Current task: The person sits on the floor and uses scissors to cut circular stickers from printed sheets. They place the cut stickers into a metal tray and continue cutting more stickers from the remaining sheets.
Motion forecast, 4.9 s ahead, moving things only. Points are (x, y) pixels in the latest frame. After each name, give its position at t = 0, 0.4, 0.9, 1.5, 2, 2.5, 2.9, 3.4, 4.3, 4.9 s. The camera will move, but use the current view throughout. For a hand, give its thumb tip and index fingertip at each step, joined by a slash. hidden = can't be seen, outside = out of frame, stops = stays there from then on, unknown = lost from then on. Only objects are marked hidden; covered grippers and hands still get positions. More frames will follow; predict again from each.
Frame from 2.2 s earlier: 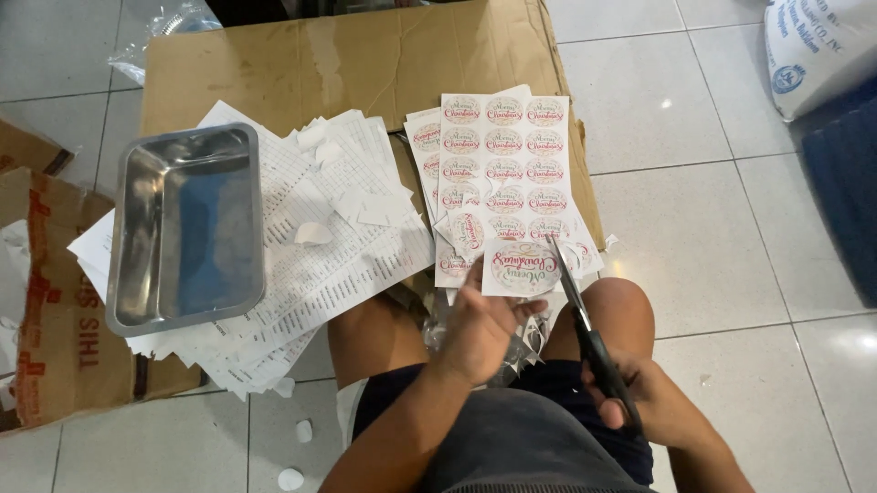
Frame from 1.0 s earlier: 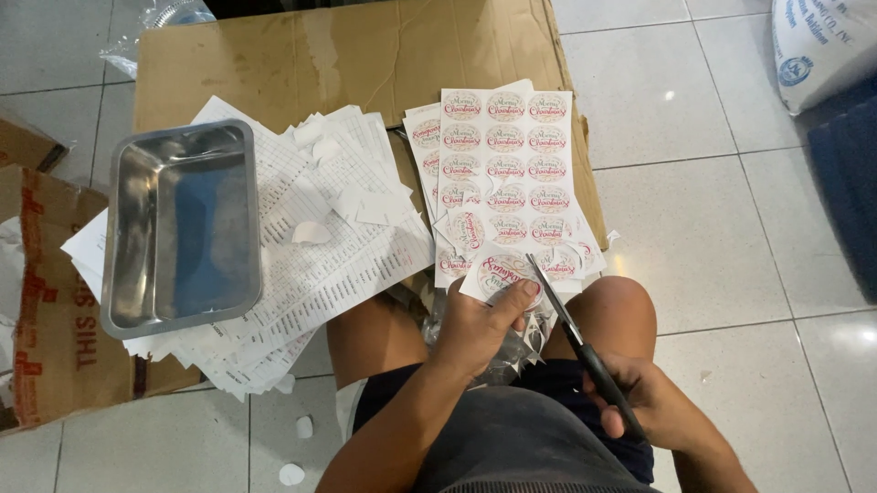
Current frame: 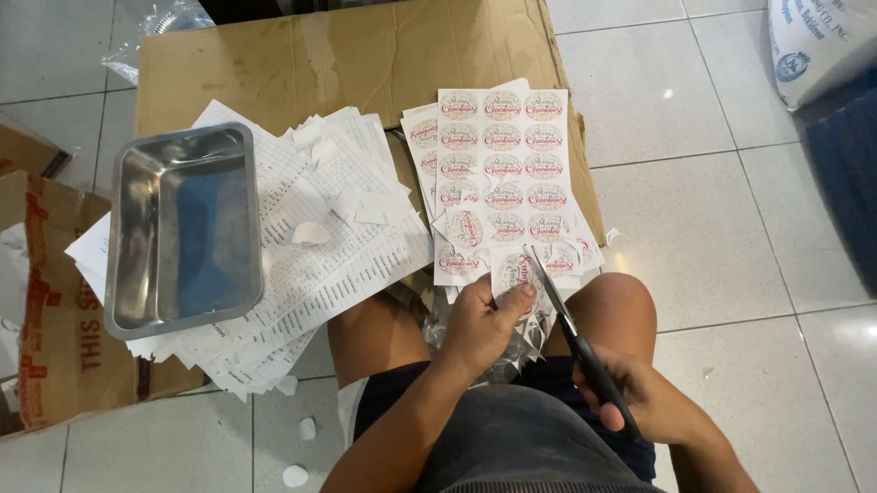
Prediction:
single Merry Christmas sticker: (515, 277) (519, 280) (516, 284) (512, 292) (509, 298) (507, 302) (512, 282) (514, 290) (513, 295) (504, 296)
left hand: (531, 287)/(513, 316) (535, 292)/(520, 320) (525, 285)/(514, 300) (523, 286)/(478, 309) (521, 291)/(487, 309) (519, 297)/(509, 274) (533, 286)/(535, 293) (541, 284)/(538, 303) (542, 304)/(539, 281) (528, 308)/(475, 287)
right hand: (601, 414)/(580, 389) (621, 418)/(581, 389) (605, 417)/(589, 392) (615, 422)/(589, 392) (607, 426)/(596, 396) (614, 418)/(597, 395) (601, 405)/(583, 386) (609, 419)/(582, 388) (632, 428)/(598, 395) (631, 427)/(612, 401)

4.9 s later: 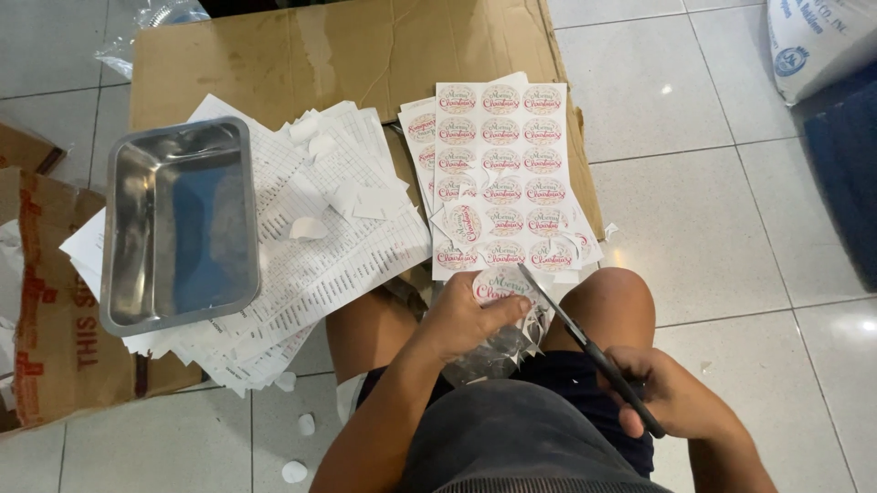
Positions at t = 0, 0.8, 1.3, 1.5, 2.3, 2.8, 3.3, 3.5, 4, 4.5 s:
black-handled scissors: (589, 348) (586, 348) (587, 349) (590, 352) (594, 357) (595, 357) (591, 342) (595, 327) (566, 337) (564, 329)
single Merry Christmas sticker: (504, 290) (505, 290) (508, 295) (506, 300) (502, 308) (503, 314) (509, 319) (507, 289) (499, 270) (501, 264)
left hand: (528, 303)/(475, 282) (527, 292)/(474, 308) (531, 298)/(535, 279) (528, 304)/(532, 268) (524, 317)/(531, 280) (522, 328)/(539, 296) (523, 335)/(519, 333) (526, 292)/(524, 293) (520, 271)/(512, 274) (523, 266)/(518, 268)
right hand: (632, 421)/(613, 396) (607, 414)/(602, 397) (630, 418)/(604, 399) (613, 416)/(611, 399) (624, 418)/(628, 406) (624, 413)/(632, 402) (621, 395)/(626, 389) (641, 381)/(619, 386) (613, 404)/(568, 391) (608, 394)/(571, 382)

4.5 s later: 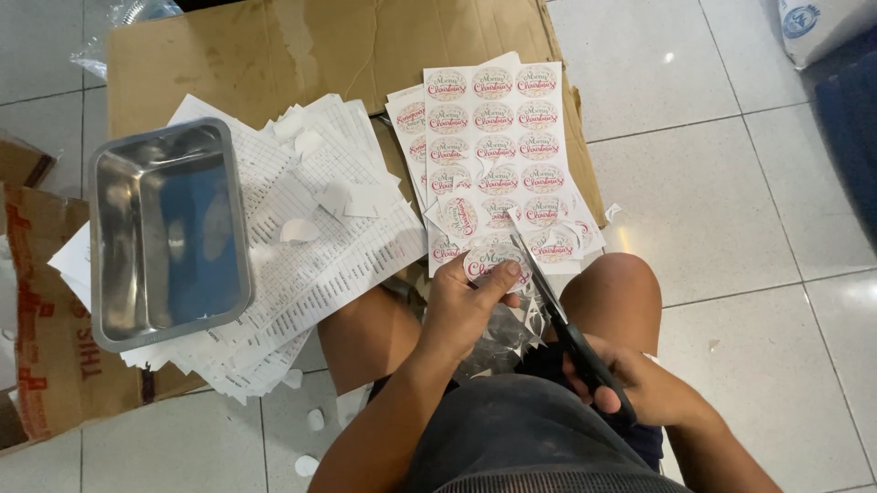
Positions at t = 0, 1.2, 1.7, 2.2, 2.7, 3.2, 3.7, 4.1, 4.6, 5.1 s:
black-handled scissors: (565, 326) (579, 217) (610, 198) (577, 217) (567, 345) (510, 321) (516, 327) (521, 331) (537, 326) (579, 373)
single Merry Christmas sticker: (496, 263) (531, 288) (521, 282) (512, 284) (434, 312) (425, 320) (439, 320) (451, 321) (466, 321) (448, 321)
clear plastic bag of scraps: (500, 333) (500, 333) (500, 333) (500, 333) (500, 333) (472, 337) (470, 342) (482, 344) (488, 341) (488, 341)
left hand: (519, 264)/(514, 266) (484, 263)/(516, 251) (506, 283)/(505, 286) (508, 288)/(501, 281) (430, 315)/(431, 301) (459, 360)/(460, 354) (468, 345)/(468, 324) (466, 353)/(461, 350) (458, 328)/(459, 321) (443, 330)/(446, 322)
right hand: (612, 395)/(574, 379) (524, 288)/(546, 292) (545, 259)/(558, 255) (526, 288)/(534, 276) (576, 385)/(578, 370) (528, 333)/(532, 337) (515, 346)/(513, 342) (535, 344)/(547, 334) (550, 344)/(559, 335) (603, 411)/(614, 404)

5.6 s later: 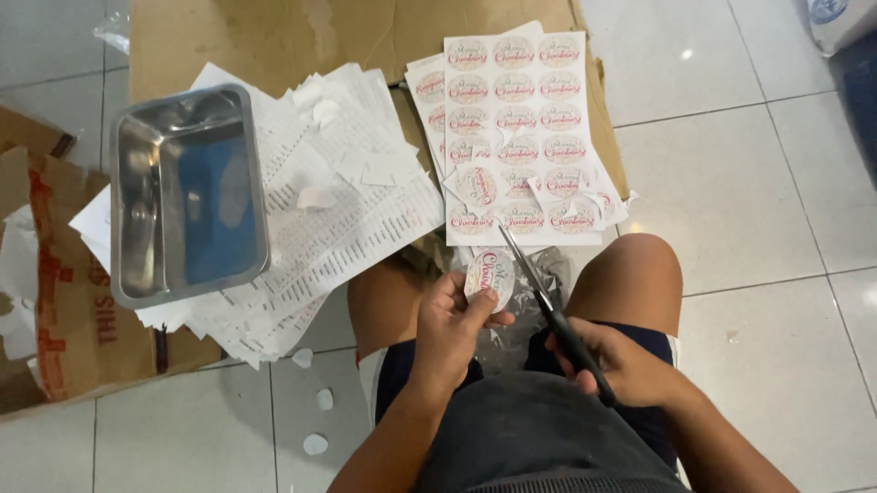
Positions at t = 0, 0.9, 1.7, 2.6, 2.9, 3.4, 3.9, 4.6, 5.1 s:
black-handled scissors: (555, 316) (547, 323) (533, 325) (538, 322) (530, 326) (529, 320) (534, 324) stops
single Merry Christmas sticker: (489, 281) (454, 277) (450, 285) (460, 281) (469, 285) (487, 284) stops
left hand: (494, 291)/(492, 284) (478, 278)/(471, 270) (473, 278)/(468, 271) (479, 280)/(466, 267) (478, 277)/(467, 261) (485, 284)/(467, 284) stops
right hand: (586, 381)/(556, 361) (576, 377)/(546, 365) (566, 379)/(528, 366) (563, 377)/(529, 360) (563, 385)/(523, 367) (566, 377)/(519, 363) (575, 381)/(524, 366) (573, 382)/(525, 367) (575, 383)/(531, 367)

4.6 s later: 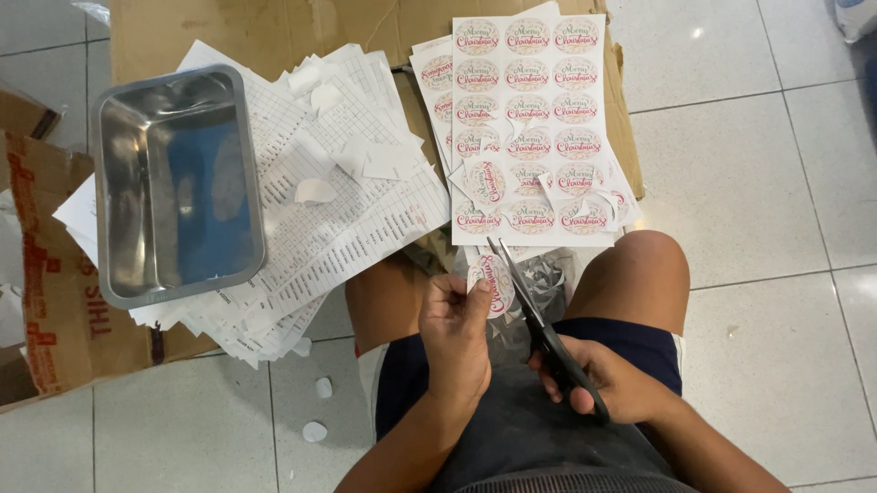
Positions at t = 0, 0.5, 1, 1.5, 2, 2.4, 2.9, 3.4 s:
black-handled scissors: (541, 331) (544, 332) (545, 332) (548, 331) (551, 333) (559, 335) (565, 334) (568, 328)
single Merry Christmas sticker: (491, 286) (492, 287) (490, 290) (492, 294) (487, 301) (486, 308) (483, 309) (468, 283)
left hand: (484, 286)/(470, 291) (486, 287)/(472, 292) (484, 287)/(469, 292) (487, 291)/(474, 292) (485, 298)/(469, 294) (484, 305)/(468, 299) (483, 306)/(468, 300) (471, 279)/(454, 271)
right hand: (586, 398)/(532, 373) (588, 398)/(538, 373) (587, 395)/(544, 376) (591, 397)/(546, 375) (585, 394)/(552, 375) (579, 386)/(569, 378) (588, 387)/(606, 391) (608, 393)/(563, 371)

